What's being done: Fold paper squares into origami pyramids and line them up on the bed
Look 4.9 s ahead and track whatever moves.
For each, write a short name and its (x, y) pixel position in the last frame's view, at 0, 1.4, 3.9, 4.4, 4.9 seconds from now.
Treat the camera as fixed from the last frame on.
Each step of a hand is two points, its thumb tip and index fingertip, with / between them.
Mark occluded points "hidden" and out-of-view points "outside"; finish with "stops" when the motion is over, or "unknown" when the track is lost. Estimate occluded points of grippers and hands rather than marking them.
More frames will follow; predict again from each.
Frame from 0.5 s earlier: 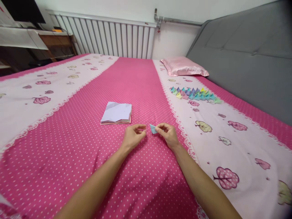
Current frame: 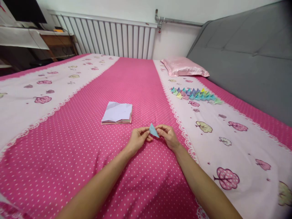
light blue origami paper: (153, 131) (149, 131) (160, 124) (181, 91) (168, 85)
right hand: (156, 130)/(154, 130) (154, 133)/(147, 127) (160, 121)/(159, 124) (182, 88)/(179, 93) (169, 85)/(167, 86)

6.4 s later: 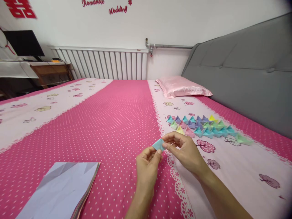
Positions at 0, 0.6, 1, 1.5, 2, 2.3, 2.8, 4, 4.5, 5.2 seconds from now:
light blue origami paper: (159, 145) (154, 149) (154, 153) (153, 152) stops
left hand: (163, 148)/(163, 147) (155, 149)/(155, 147) (152, 152)/(154, 150) (149, 152)/(152, 150) (145, 155)/(146, 151) (145, 156)/(149, 155) (149, 158)/(152, 156) (150, 157)/(153, 159) (150, 158)/(155, 156) (148, 149)/(145, 145)
right hand: (164, 143)/(163, 141) (159, 149)/(155, 150) (159, 151)/(155, 153) (158, 154)/(157, 152) (160, 151)/(159, 151) (160, 152)/(158, 152) (156, 149)/(153, 151) (156, 153)/(151, 154) (155, 154)/(150, 152) (154, 152)/(150, 150)

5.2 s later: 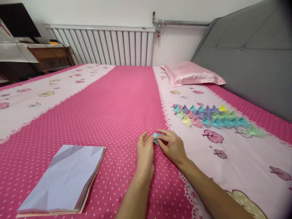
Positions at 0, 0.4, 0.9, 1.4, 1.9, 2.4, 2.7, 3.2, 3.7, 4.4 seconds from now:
light blue origami paper: (156, 137) (153, 135) (155, 136) (153, 135) (153, 135) (153, 134) (152, 135) (151, 136) stops
left hand: (152, 136)/(149, 132) (158, 135)/(157, 133) (163, 139)/(161, 134) (157, 134)/(158, 133) (155, 135)/(156, 134) (156, 135)/(157, 133) (156, 134)/(156, 133) (154, 135)/(154, 135) stops

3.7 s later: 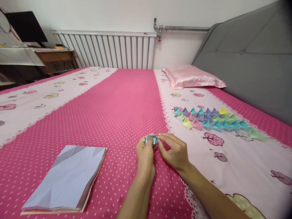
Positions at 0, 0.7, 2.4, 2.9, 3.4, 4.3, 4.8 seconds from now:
light blue origami paper: (152, 139) (151, 139) (157, 139) (160, 139) (155, 143) (153, 142) (155, 139)
left hand: (154, 138)/(155, 138) (154, 138)/(154, 139) (159, 143)/(158, 137) (160, 146)/(166, 144) unknown
right hand: (161, 141)/(156, 137) (157, 144)/(152, 139) (160, 140)/(158, 140) (163, 141)/(162, 145) (159, 144)/(160, 150) (158, 144)/(158, 146) (158, 142)/(157, 145)

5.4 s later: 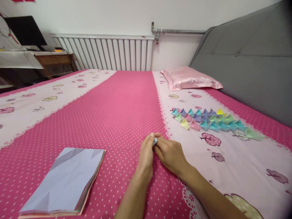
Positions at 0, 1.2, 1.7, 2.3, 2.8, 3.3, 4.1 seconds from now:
light blue origami paper: (155, 142) (147, 144) (152, 135) (206, 122) (244, 131) (239, 131) (239, 131)
left hand: (152, 134)/(159, 135) (140, 132)/(148, 133) (143, 131)/(151, 132) (150, 134)/(153, 134) stops
right hand: (156, 145)/(155, 146) (151, 151)/(150, 143) (161, 139)/(159, 140) (218, 127)/(213, 126) (259, 135)/(251, 133) (269, 142)/(268, 130) (250, 136)/(251, 129)

